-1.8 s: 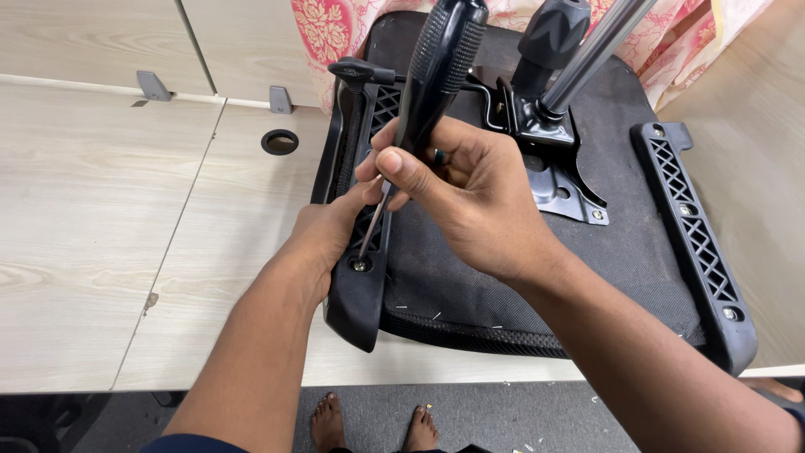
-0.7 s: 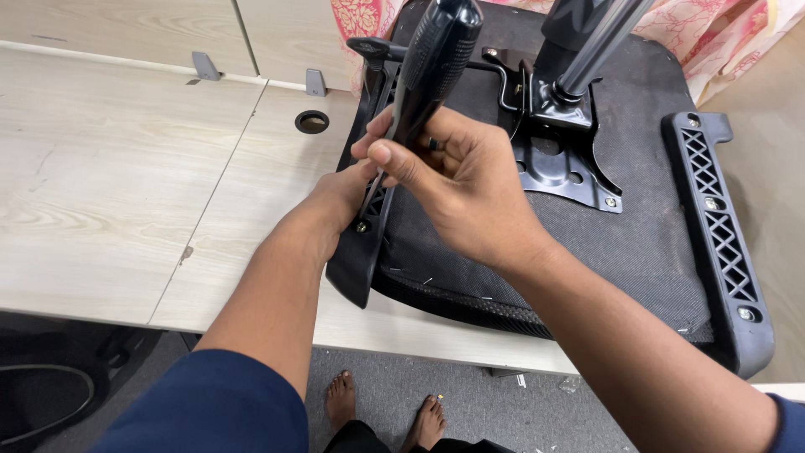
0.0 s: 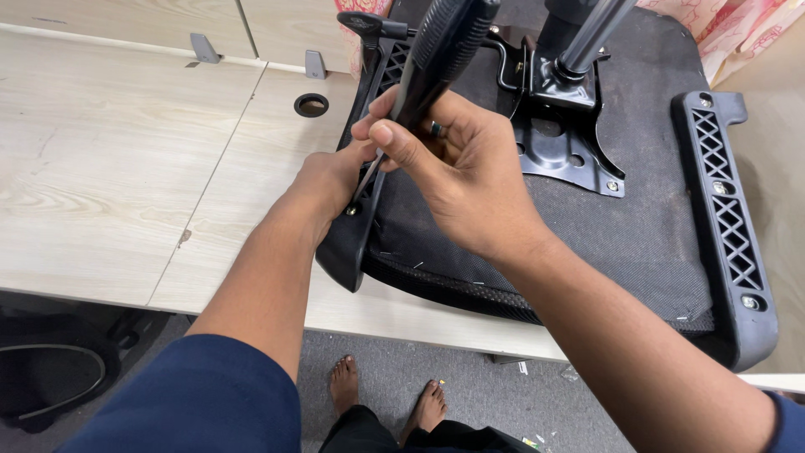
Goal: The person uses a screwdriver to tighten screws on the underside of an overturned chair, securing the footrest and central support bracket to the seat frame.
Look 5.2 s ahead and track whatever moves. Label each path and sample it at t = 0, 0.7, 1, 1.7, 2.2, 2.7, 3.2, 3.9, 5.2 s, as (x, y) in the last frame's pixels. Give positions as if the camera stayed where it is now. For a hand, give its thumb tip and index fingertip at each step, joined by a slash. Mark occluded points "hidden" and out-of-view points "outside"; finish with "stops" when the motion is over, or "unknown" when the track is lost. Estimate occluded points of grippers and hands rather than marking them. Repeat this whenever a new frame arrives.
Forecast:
black-handled screwdriver: (416, 91) (385, 98) (378, 94) (412, 102) (408, 97) (396, 90) (390, 97) (380, 98) (341, 101)
black plastic armrest with lattice bracket: (369, 176) (365, 184) (368, 178) (349, 156) (345, 160) (342, 155) (340, 156) (343, 151) (368, 186)
left hand: (377, 132)/(376, 165) (381, 143)/(383, 161) (373, 136)/(382, 176) (345, 221)/(346, 200) (332, 214)/(345, 206) (339, 224)/(343, 210) (338, 227)/(338, 213) (341, 224)/(339, 200) (366, 144)/(381, 184)
right hand: (374, 130)/(366, 117) (343, 152)/(338, 137) (335, 144)/(343, 133) (353, 126)/(357, 144) (350, 115)/(361, 141) (333, 123)/(345, 141) (330, 134)/(338, 139) (321, 149)/(330, 144) (309, 160)/(302, 137)

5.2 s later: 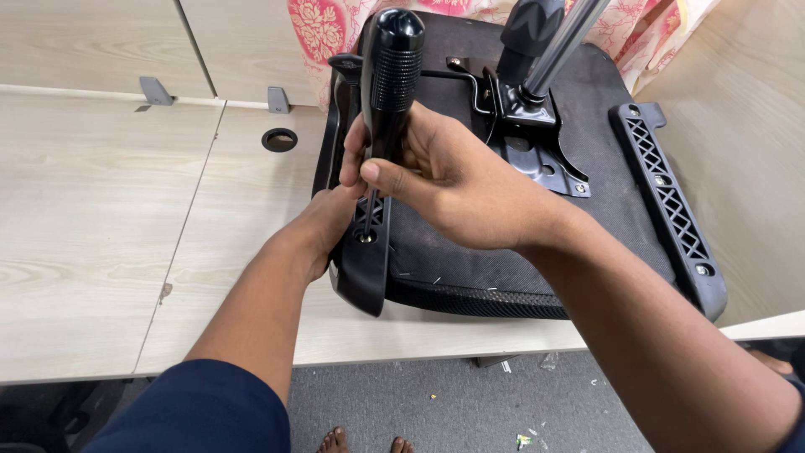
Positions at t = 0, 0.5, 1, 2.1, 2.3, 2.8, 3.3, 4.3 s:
black-handled screwdriver: (387, 120) (390, 106) (367, 112) (379, 128) (382, 130) (393, 129) (387, 139) (400, 136)
black plastic armrest with lattice bracket: (370, 201) (370, 197) (375, 207) (369, 200) (371, 200) (375, 177) stops
left hand: (372, 162)/(378, 199) (368, 121)/(411, 113) (363, 131)/(401, 127) (358, 147)/(372, 190) (356, 146)/(370, 191) (364, 149)/(355, 194) stops
right hand: (362, 175)/(349, 155) (359, 164)/(352, 140) (331, 177)/(345, 148) (342, 194)/(335, 159) (345, 198)/(331, 146) (374, 191)/(450, 2) (380, 193)/(425, 45) (384, 178)/(434, 39)

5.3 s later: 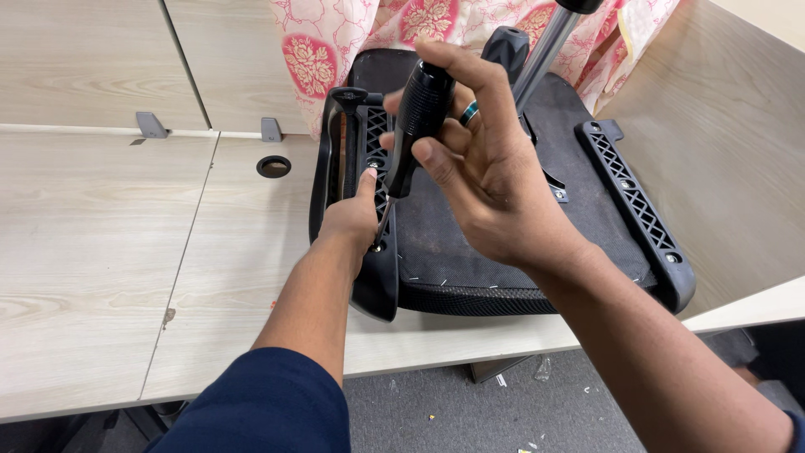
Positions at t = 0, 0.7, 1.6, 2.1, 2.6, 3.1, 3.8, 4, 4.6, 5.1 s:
black-handled screwdriver: (413, 136) (420, 136) (418, 135) (408, 117) (414, 118) (405, 129) (419, 136) (422, 136) (414, 139) (418, 151)
left hand: (370, 169)/(361, 215) (371, 172)/(359, 217) (344, 175)/(348, 208) (341, 169)/(353, 202) (341, 168)/(341, 209) (365, 149)/(392, 196) (389, 220)/(386, 227) (385, 220)/(384, 225) stops
right hand: (411, 149)/(422, 49) (403, 156)/(435, 64) (417, 155)/(437, 56) (395, 141)/(422, 33) (388, 144)/(431, 48) (402, 155)/(416, 41) (418, 157)/(430, 47) (415, 168)/(432, 44) (399, 170)/(417, 57) (400, 178)/(427, 78)

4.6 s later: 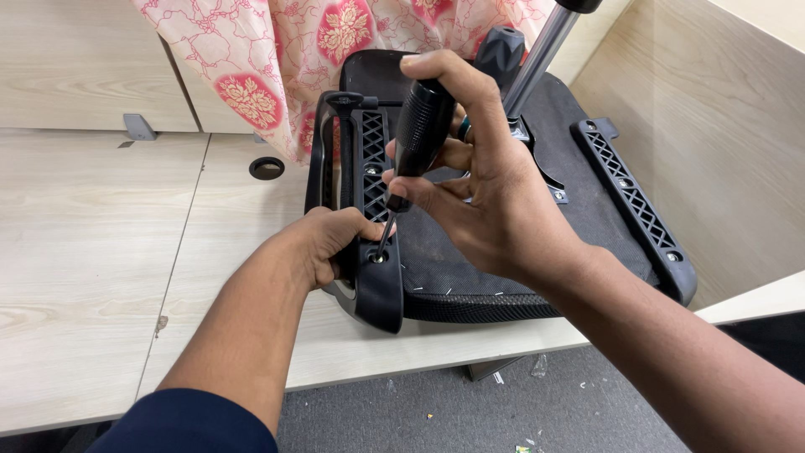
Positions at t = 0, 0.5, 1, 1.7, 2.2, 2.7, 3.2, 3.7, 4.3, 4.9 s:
black-handled screwdriver: (414, 151) (419, 164) (414, 142) (445, 152) (474, 123) (430, 79) (425, 66) (407, 46) (407, 45) (400, 40)
left hand: (382, 229)/(382, 235) (384, 231)/(379, 234) (382, 229)/(388, 234) (390, 228)/(388, 230) (379, 201)/(379, 219) (380, 182)/(376, 198) stops
right hand: (399, 183)/(415, 65) (400, 192)/(427, 87) (387, 169)/(404, 37) (430, 186)/(454, 83) (472, 106)/(524, 29) (423, 73)/(467, 5) (412, 74)/outside (400, 55)/outside (394, 66)/outside (380, 66)/outside

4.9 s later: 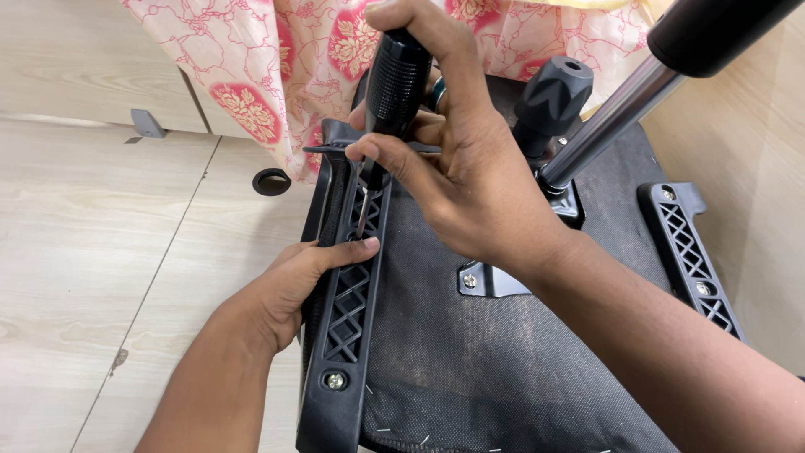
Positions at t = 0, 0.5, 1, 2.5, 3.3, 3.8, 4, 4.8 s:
black-handled screwdriver: (387, 116) (392, 120) (409, 134) (442, 132) (452, 150) (464, 177) (469, 188) (472, 210)
left hand: (373, 246)/(369, 266) (374, 247)/(366, 269) (373, 246)/(369, 268) (382, 184)/(380, 217) (376, 185)/(371, 219) stops
right hand: (360, 144)/(389, 22) (365, 152)/(400, 36) (378, 155)/(434, 53) (425, 147)/(454, 47) (432, 163)/(481, 83) (442, 183)/(504, 127) (443, 193)/(513, 146) (462, 211)/(529, 170)

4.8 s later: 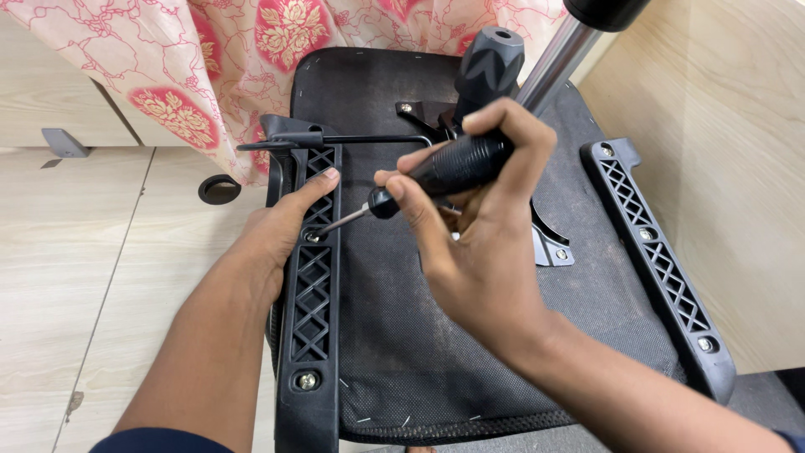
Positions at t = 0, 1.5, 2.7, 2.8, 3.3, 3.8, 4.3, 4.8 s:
black-handled screwdriver: (421, 182) (444, 63) (403, 61) (399, 54) (360, 19) outside (339, 9) (344, 7)
black plastic armrest with lattice bracket: (313, 271) (320, 258) (320, 258) (320, 259) (318, 253) stops
left hand: (332, 177)/(331, 213) (311, 119)/(325, 149) stops
right hand: (413, 186)/(469, 136) (450, 35)/outside (394, 56)/(435, 0) (388, 46)/outside (362, 16)/outside outside (325, 42)/outside (323, 45)/(337, 12)

